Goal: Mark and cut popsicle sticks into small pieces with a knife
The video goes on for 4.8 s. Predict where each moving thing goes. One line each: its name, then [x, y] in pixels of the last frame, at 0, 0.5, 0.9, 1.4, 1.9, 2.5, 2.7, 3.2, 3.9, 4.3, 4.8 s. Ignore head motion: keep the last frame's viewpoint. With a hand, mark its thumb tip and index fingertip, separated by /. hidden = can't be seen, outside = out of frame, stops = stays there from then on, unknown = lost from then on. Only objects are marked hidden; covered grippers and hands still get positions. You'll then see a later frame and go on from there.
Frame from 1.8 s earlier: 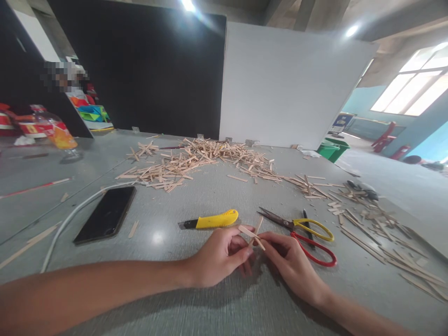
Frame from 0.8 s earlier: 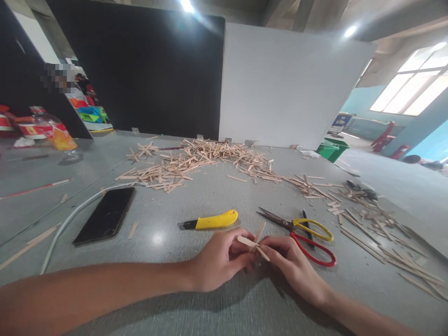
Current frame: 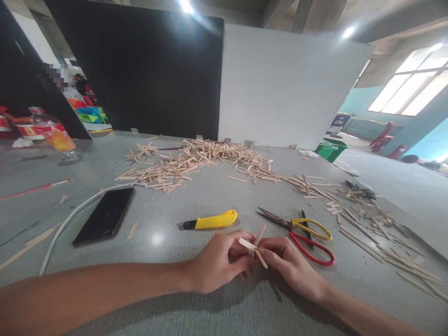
left hand: [262, 262]/[260, 250] [254, 255]/[254, 242] [261, 256]/[256, 250] [258, 258]/[259, 250] [256, 255]/[256, 240] [259, 259]/[252, 247] [257, 260]/[252, 246] [256, 242]/[252, 242] [255, 239]/[255, 243] [258, 249]/[253, 235] [260, 260]/[256, 229]
right hand: [254, 248]/[254, 271] [256, 240]/[256, 255] [253, 244]/[255, 262] [254, 240]/[254, 259] [253, 240]/[255, 257] [250, 248]/[251, 262] [251, 247]/[253, 263] [250, 243]/[253, 261] [253, 241]/[254, 261] [253, 242]/[253, 255] [251, 246]/[253, 261]

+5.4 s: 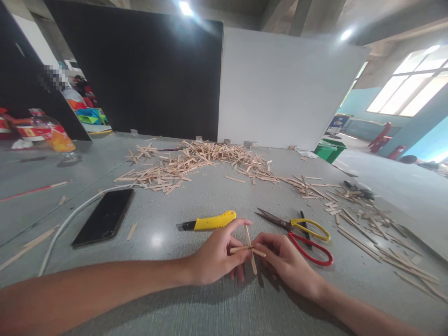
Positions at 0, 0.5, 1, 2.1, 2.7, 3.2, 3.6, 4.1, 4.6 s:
crossed popsicle stick assembly: [251, 249] [255, 243] [253, 240] [250, 246] [254, 243] [254, 244] [250, 233] [254, 240] [252, 242]
left hand: [258, 253]/[253, 228] [249, 231]/[242, 240] [251, 240]/[248, 236] [253, 271]/[256, 247] [255, 260]/[256, 243] [247, 249]/[244, 243] [245, 238]/[243, 241] [248, 250]/[248, 253] [246, 240]/[249, 235]
right hand: [251, 243]/[253, 260] [261, 229]/[255, 230] [257, 234]/[257, 244] [254, 240]/[258, 253] [257, 235]/[263, 250] [258, 235]/[263, 251] [268, 230]/[265, 230] [257, 243]/[262, 235] [262, 238]/[259, 226]

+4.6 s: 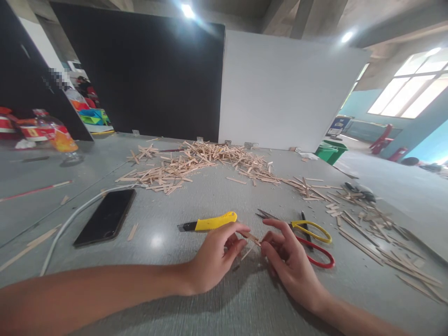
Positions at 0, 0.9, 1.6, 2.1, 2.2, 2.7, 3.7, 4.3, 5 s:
crossed popsicle stick assembly: [253, 243] [253, 251] [253, 252] [252, 252] [251, 252] [252, 254] [252, 254] [252, 251] [254, 245]
left hand: [247, 241]/[250, 236] [251, 249]/[253, 257] [251, 251]/[256, 256] [254, 249]/[255, 257] [254, 247]/[256, 255] [244, 256]/[250, 257] [248, 256]/[250, 260] [257, 237]/[245, 265] [257, 243]/[242, 258]
right hand: [263, 240]/[260, 227] [263, 242]/[259, 233] [260, 251]/[253, 252] [259, 257]/[252, 258] [259, 257]/[252, 257] [258, 256]/[252, 259] [261, 255]/[252, 261] [264, 266]/[251, 267] [265, 253]/[261, 258]

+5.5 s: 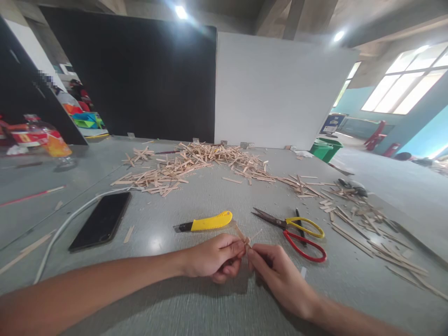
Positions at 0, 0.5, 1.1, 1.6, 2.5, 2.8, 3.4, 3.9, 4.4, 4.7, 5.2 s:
crossed popsicle stick assembly: [247, 244] [247, 242] [246, 242] [245, 241] [245, 238] [247, 242] [251, 234] [245, 237] stops
left hand: [251, 242]/[241, 260] [251, 242]/[239, 258] [251, 242]/[240, 258] [249, 241]/[238, 256] [243, 233]/[243, 253] [243, 237]/[243, 260] [248, 240]/[253, 246] [254, 253]/[246, 263] [253, 246]/[247, 253] [249, 244]/[243, 240] [247, 243]/[241, 225]
right hand: [246, 250]/[254, 274] [247, 245]/[253, 274] [247, 244]/[256, 273] [247, 244]/[254, 273] [264, 227]/[258, 242] [257, 232]/[253, 236] [261, 231]/[260, 236] [255, 236]/[253, 238] [250, 238]/[251, 245] [250, 241]/[251, 248] [247, 243]/[249, 248]

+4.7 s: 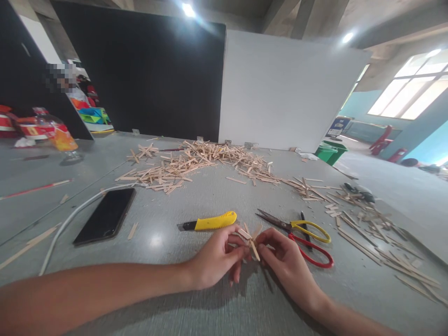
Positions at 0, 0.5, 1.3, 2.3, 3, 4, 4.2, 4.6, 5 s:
left hand: [257, 245]/[249, 241] [253, 244]/[246, 226] [253, 246]/[254, 246] [249, 236]/[253, 238] [259, 247]/[261, 255] [257, 246]/[256, 252] [257, 245]/[254, 252] [255, 244]/[252, 247] [249, 234]/[249, 238]
right hand: [256, 242]/[257, 250] [254, 244]/[255, 249] [253, 245]/[253, 248] [252, 244]/[250, 259] [257, 240]/[256, 249] [259, 240]/[258, 254] [258, 240]/[256, 254] [259, 242]/[256, 251] [258, 239]/[258, 247]

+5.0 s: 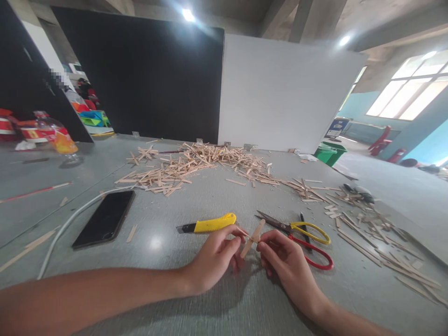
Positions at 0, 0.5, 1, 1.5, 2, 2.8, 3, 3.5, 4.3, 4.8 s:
crossed popsicle stick assembly: [253, 239] [250, 243] [248, 241] [248, 245] [249, 244] [248, 235] [248, 236] [248, 237] [247, 233] [245, 247]
left hand: [248, 236]/[249, 240] [255, 245]/[250, 249] [254, 245]/[248, 249] [257, 246]/[249, 253] [255, 244]/[248, 253] [258, 253]/[259, 248] [259, 258]/[258, 247] [259, 264]/[255, 246] [253, 258]/[246, 234] [252, 256]/[251, 239]
right hand: [257, 241]/[257, 249] [254, 244]/[257, 252] [255, 243]/[256, 255] [252, 248]/[256, 257] [255, 241]/[253, 240] [255, 240]/[256, 251] [254, 242]/[253, 255] [252, 244]/[251, 259] [254, 243]/[247, 249] [250, 253]/[245, 256]

